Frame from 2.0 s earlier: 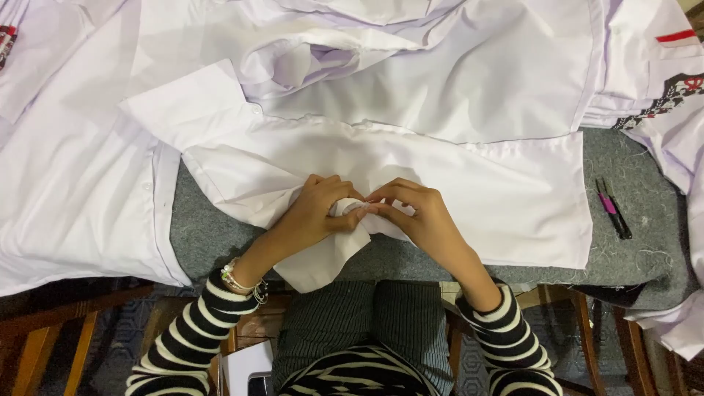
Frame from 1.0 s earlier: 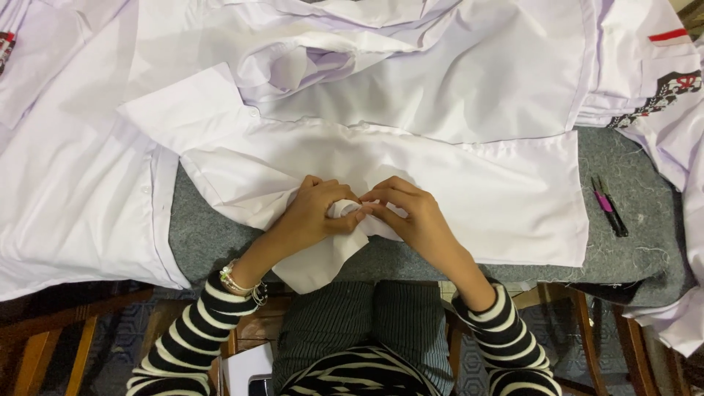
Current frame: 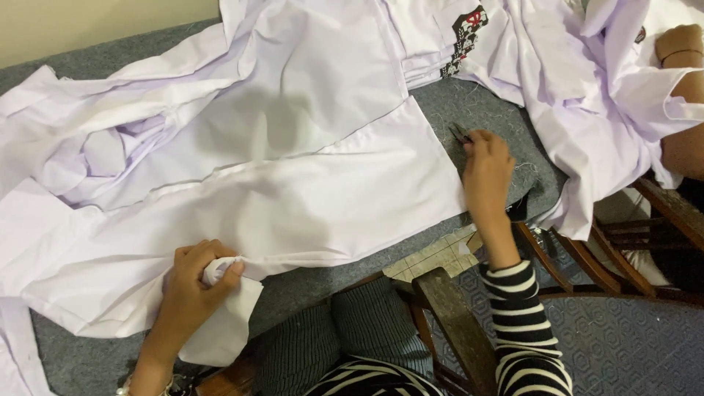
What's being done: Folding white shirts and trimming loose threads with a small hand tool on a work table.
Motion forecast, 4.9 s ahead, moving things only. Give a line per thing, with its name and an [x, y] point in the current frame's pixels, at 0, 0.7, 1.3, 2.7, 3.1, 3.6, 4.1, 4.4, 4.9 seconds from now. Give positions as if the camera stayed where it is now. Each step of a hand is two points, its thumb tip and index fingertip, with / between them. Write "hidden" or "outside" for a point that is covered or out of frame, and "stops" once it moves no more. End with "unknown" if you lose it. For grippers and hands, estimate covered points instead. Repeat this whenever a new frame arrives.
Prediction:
white shirt with pocket badge: [236, 171] [226, 183] stops
black and pink thread snips: [466, 141] [365, 181] [261, 240] [267, 239] [265, 247] [263, 244] stops
right hand: [470, 147]/[472, 133] [371, 186]/[363, 172] [239, 260]/[244, 262] [262, 245]/[253, 239] [253, 242]/[263, 255] [255, 248]/[256, 249] stops

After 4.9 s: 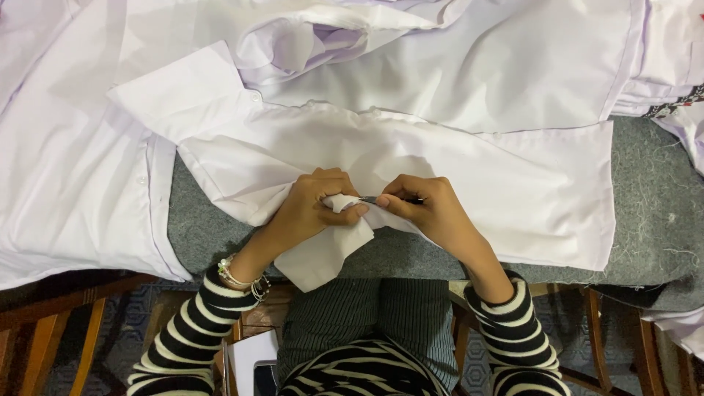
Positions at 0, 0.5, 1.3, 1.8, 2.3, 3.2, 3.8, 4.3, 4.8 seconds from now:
black and pink thread snips: [389, 200] [396, 195] [392, 199] [397, 187] [392, 214] [402, 197] [407, 185] [400, 201] [399, 204]
left hand: [366, 209]/[356, 212] [367, 208]/[357, 212] [366, 209]/[357, 210] [371, 208]/[361, 208] [369, 211]/[364, 207] [370, 210]/[363, 199] stops
right hand: [381, 201]/[382, 202] [385, 193]/[386, 197] [383, 199]/[385, 201] [395, 180]/[386, 187] [374, 213]/[371, 203] [378, 201]/[378, 203] [387, 186]/[378, 189] [385, 214]/[386, 191] [385, 216]/[385, 199]

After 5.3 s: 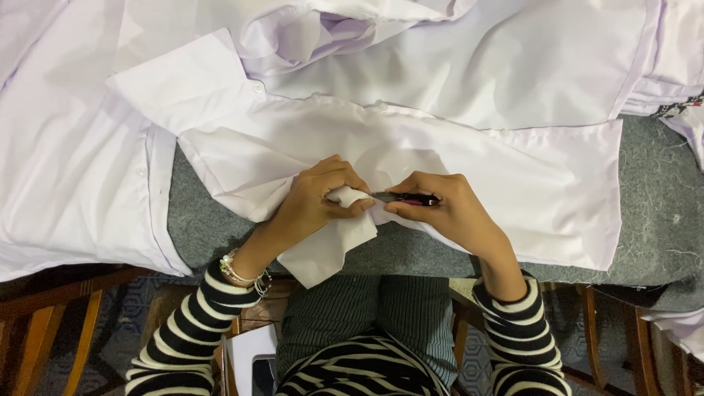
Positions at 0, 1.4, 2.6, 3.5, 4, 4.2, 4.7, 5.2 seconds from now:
white shirt with pocket badge: [393, 117] [411, 124] [420, 153] [415, 152] [386, 138] [367, 140] [417, 131] [414, 179]
black and pink thread snips: [407, 199] [649, 218] [657, 211] stops
left hand: [373, 200]/[366, 195] [288, 304]/[314, 271] [201, 238]/[166, 217] [236, 169]/[239, 135] [220, 10]/outside outside [166, 53]/[152, 14] [295, 150]/[288, 107]
right hand: [389, 211]/[390, 194] [638, 207]/[679, 198] [621, 230]/[636, 219] [616, 161]/[644, 161] outside outside outside [589, 228]/[581, 189]

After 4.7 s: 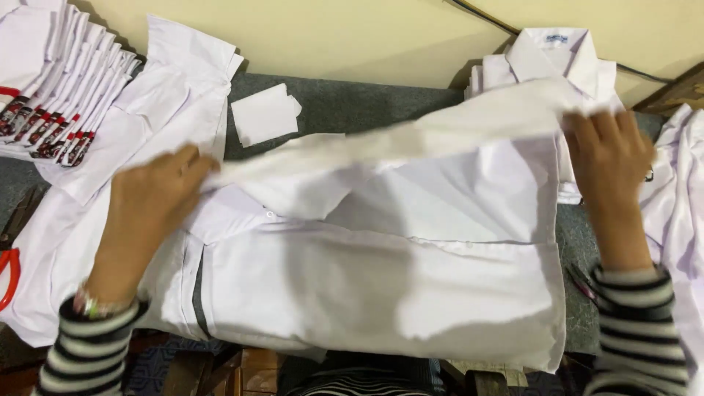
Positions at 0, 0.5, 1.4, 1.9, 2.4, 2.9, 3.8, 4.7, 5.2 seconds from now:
white shirt with pocket badge: [374, 231] [377, 264] [397, 229] [394, 230] [397, 230] [395, 228] [381, 231] stops
left hand: [211, 186]/[207, 168] [289, 246]/[287, 213] [261, 37]/[258, 24] [297, 101]/[272, 137] [265, 78]/[260, 101] [263, 88]/[255, 99] [382, 133]/[380, 131] stops
right hand: [566, 108]/[573, 125] [526, 302]/[519, 269] [596, 190]/[606, 171] [585, 160]/[588, 160] [578, 143]/[580, 152] [577, 141]/[575, 151] [400, 129]/[402, 131] [409, 118]/[410, 119] [406, 121]/[407, 124]

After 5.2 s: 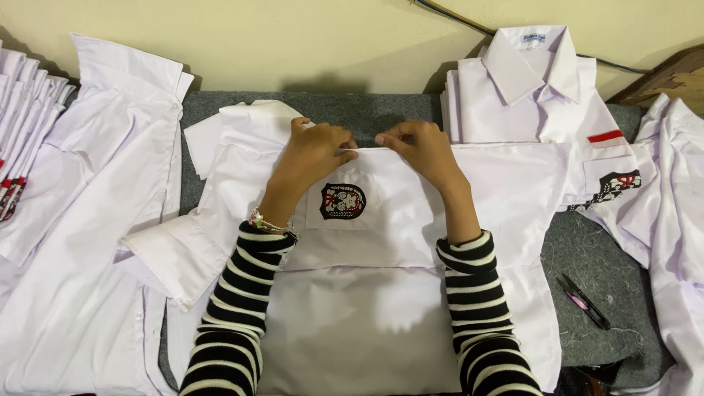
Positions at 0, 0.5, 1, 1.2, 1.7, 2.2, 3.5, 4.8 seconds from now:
right hand: [379, 140]/[382, 143] [395, 118]/[397, 100] [365, 148]/[366, 147] [365, 145]/[366, 145] [366, 145]/[368, 143] [371, 141]/[373, 142] [371, 157]/[369, 147] [368, 142]/[371, 143]

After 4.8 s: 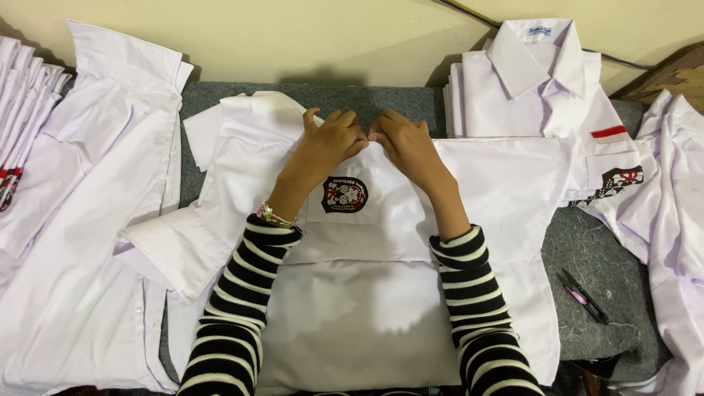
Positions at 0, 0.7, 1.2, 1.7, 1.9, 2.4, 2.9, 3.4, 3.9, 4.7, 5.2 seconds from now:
left hand: [367, 142]/[358, 143] [307, 110]/[312, 108] [318, 127]/[313, 131] [307, 131]/[309, 133] [307, 131]/[311, 133] [314, 130]/[309, 131] [309, 132]/[311, 132] [309, 131]/[310, 131] [314, 131]/[313, 132] [307, 130]/[313, 130] [242, 94]/[233, 110]
right hand: [370, 136]/[373, 137] [376, 124]/[376, 122] [355, 148]/[353, 145] [315, 145]/[318, 143] [324, 142]/[325, 138] [353, 125]/[356, 117] [324, 144]/[327, 145] [331, 132]/[336, 133] [327, 141]/[331, 143] [338, 126]/[337, 126] [348, 136]/[338, 132]

